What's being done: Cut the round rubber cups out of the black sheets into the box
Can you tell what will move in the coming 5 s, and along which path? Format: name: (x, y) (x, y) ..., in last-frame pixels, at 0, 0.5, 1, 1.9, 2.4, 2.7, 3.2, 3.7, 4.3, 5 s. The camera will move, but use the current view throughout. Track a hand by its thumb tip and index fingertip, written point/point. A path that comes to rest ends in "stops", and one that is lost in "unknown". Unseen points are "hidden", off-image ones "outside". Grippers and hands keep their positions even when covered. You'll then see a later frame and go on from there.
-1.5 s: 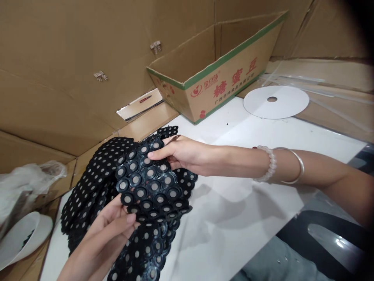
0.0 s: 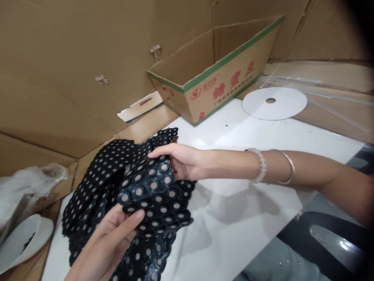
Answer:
black rubber sheet of cups: (153, 191) (154, 191) (153, 190) (143, 184) (148, 195) (151, 201) (154, 192) (155, 189) (156, 194) (157, 195)
flat metal blade: hidden hidden hidden (177, 153) (174, 153) (167, 146) (182, 127) (186, 120) (189, 112) (190, 111)
left hand: (146, 211)/(130, 220) (146, 212)/(128, 224) (142, 193)/(144, 199) (142, 214)/(139, 206) (141, 202)/(140, 188) (142, 206)/(143, 195) (150, 207)/(148, 208) (154, 209)/(149, 218) (150, 211)/(152, 197) (149, 212)/(152, 198)
right hand: (145, 160)/(155, 161) (146, 160)/(155, 161) (145, 152)/(152, 154) (129, 180)/(162, 165) (130, 167)/(170, 162) (138, 163)/(158, 162) (152, 143)/(155, 142) (155, 136)/(155, 134) (152, 128)/(156, 127) (155, 126)/(156, 125)

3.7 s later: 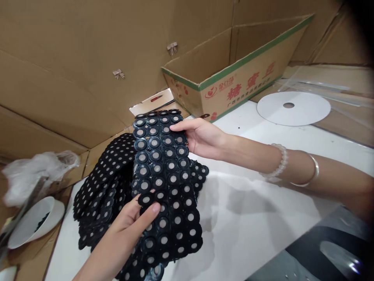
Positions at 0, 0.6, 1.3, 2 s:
flat metal blade: (202, 117) (206, 109) stops
left hand: (163, 203)/(158, 211) (159, 205)/(160, 191) stops
right hand: (169, 130)/(170, 129) (168, 122)/(171, 122) (170, 121)/(172, 120) (169, 122)/(169, 122)

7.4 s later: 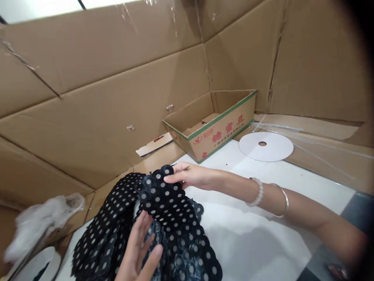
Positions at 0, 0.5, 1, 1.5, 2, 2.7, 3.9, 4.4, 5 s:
black rubber sheet of cups: (175, 219) (147, 212) (97, 248) (99, 262) (107, 259) (71, 268) (83, 266) (87, 269) (113, 225)
flat metal blade: hidden (190, 143) hidden (122, 212) (120, 217) hidden (104, 254) (119, 260) (201, 103)
round black rubber cup: hidden hidden hidden hidden hidden hidden (57, 202) (75, 197) (186, 100)
right hand: (159, 183)/(165, 184) (151, 131)/(145, 145) unknown

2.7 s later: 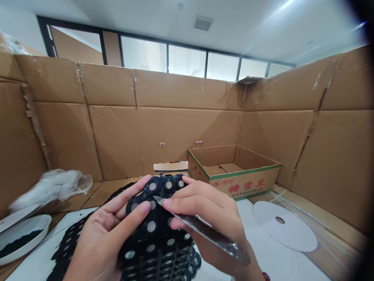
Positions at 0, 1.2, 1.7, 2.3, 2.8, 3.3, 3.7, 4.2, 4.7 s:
black rubber sheet of cups: (157, 226) (148, 233) (151, 236) (159, 217) (164, 220) (160, 222) (157, 229) (170, 212) (162, 221)
flat metal blade: (202, 229) (169, 231) (177, 242) (241, 155) (198, 173) (190, 197) (187, 210) (199, 176) (185, 216)
round black rubber cup: hidden (147, 179) (157, 181) (230, 148) hidden hidden hidden hidden hidden
left hand: (151, 200)/(142, 180) (153, 192)/(148, 172) (161, 196)/(156, 172) (160, 190)/(156, 183) (162, 185)/(160, 176) (165, 193)/(155, 181) (160, 191)/(148, 182) (164, 195)/(160, 170) (163, 198)/(159, 174)
right hand: (171, 226)/(164, 214) (155, 207)/(148, 199) (162, 200)/(155, 203) (236, 152)/(231, 154) (178, 177)/(176, 181) (168, 190)/(164, 194) (166, 196)/(164, 206) (186, 173)/(185, 178) (162, 201)/(162, 212)

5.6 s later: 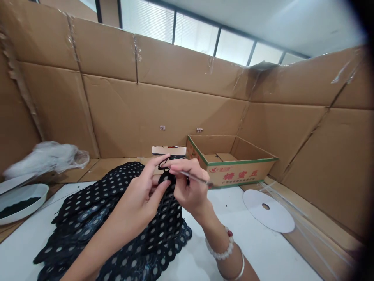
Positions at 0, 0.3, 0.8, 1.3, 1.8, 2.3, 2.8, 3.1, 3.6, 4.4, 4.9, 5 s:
black rubber sheet of cups: (167, 207) (173, 196) (163, 188) (162, 194) (167, 191) (178, 195) (164, 192) (162, 192) (160, 193) (167, 197) (164, 191) (164, 190)
flat metal blade: (190, 176) (249, 146) (200, 172) (189, 180) (179, 179) (218, 148) (224, 147) (172, 170) (179, 175) (200, 156) (221, 147) (219, 144)
round black rubber cup: (168, 169) (226, 139) hidden hidden hidden hidden hidden hidden hidden hidden hidden hidden
round black rubber cup: hidden (170, 164) (159, 156) (159, 156) (162, 157) (191, 152) hidden hidden hidden hidden hidden hidden
left hand: (173, 182)/(169, 155) (169, 174)/(166, 156) (160, 165)/(154, 156) (163, 167)/(154, 156) (169, 169)/(163, 156) (177, 172)/(180, 163) (157, 161)/(161, 162) (152, 159)/(157, 159) (163, 172)/(157, 149) (171, 175)/(170, 158) (161, 163)/(163, 156) (160, 162)/(162, 154)
right hand: (177, 169)/(172, 172) (229, 140)/(229, 143) (178, 164)/(179, 165) (170, 173)/(169, 178) (168, 167)/(164, 171) (206, 143)/(208, 147) (211, 146)/(209, 148) (158, 171)/(160, 175) (165, 168)/(163, 174) (185, 155)/(184, 157) (214, 145)/(215, 149) (208, 143)/(207, 146)

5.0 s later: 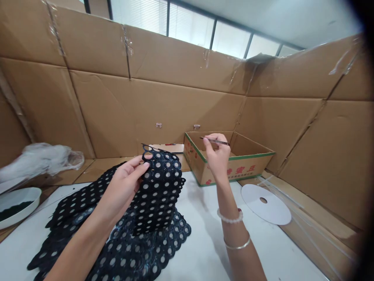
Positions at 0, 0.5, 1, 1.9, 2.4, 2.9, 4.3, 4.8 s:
black rubber sheet of cups: (159, 190) (160, 189) (156, 184) (151, 186) (150, 190) (150, 186) (159, 189) (157, 195)
flat metal blade: (215, 140) (188, 166) (171, 184) (215, 144) (166, 170) (163, 178) (184, 154) (174, 175)
left hand: (154, 161)/(156, 153) (151, 160)/(152, 150) (164, 172)/(157, 156) (153, 160)/(152, 149) (145, 154)/(145, 146) (158, 169)/(148, 141) (157, 166)/(153, 160) (157, 167)/(150, 157)
right hand: (204, 139)/(203, 142) (169, 161)/(167, 165) (163, 167)/(159, 172) (209, 143)/(209, 146) (154, 169)/(156, 172) (158, 170)/(154, 175) (175, 151)/(175, 153) (162, 171)/(162, 178)

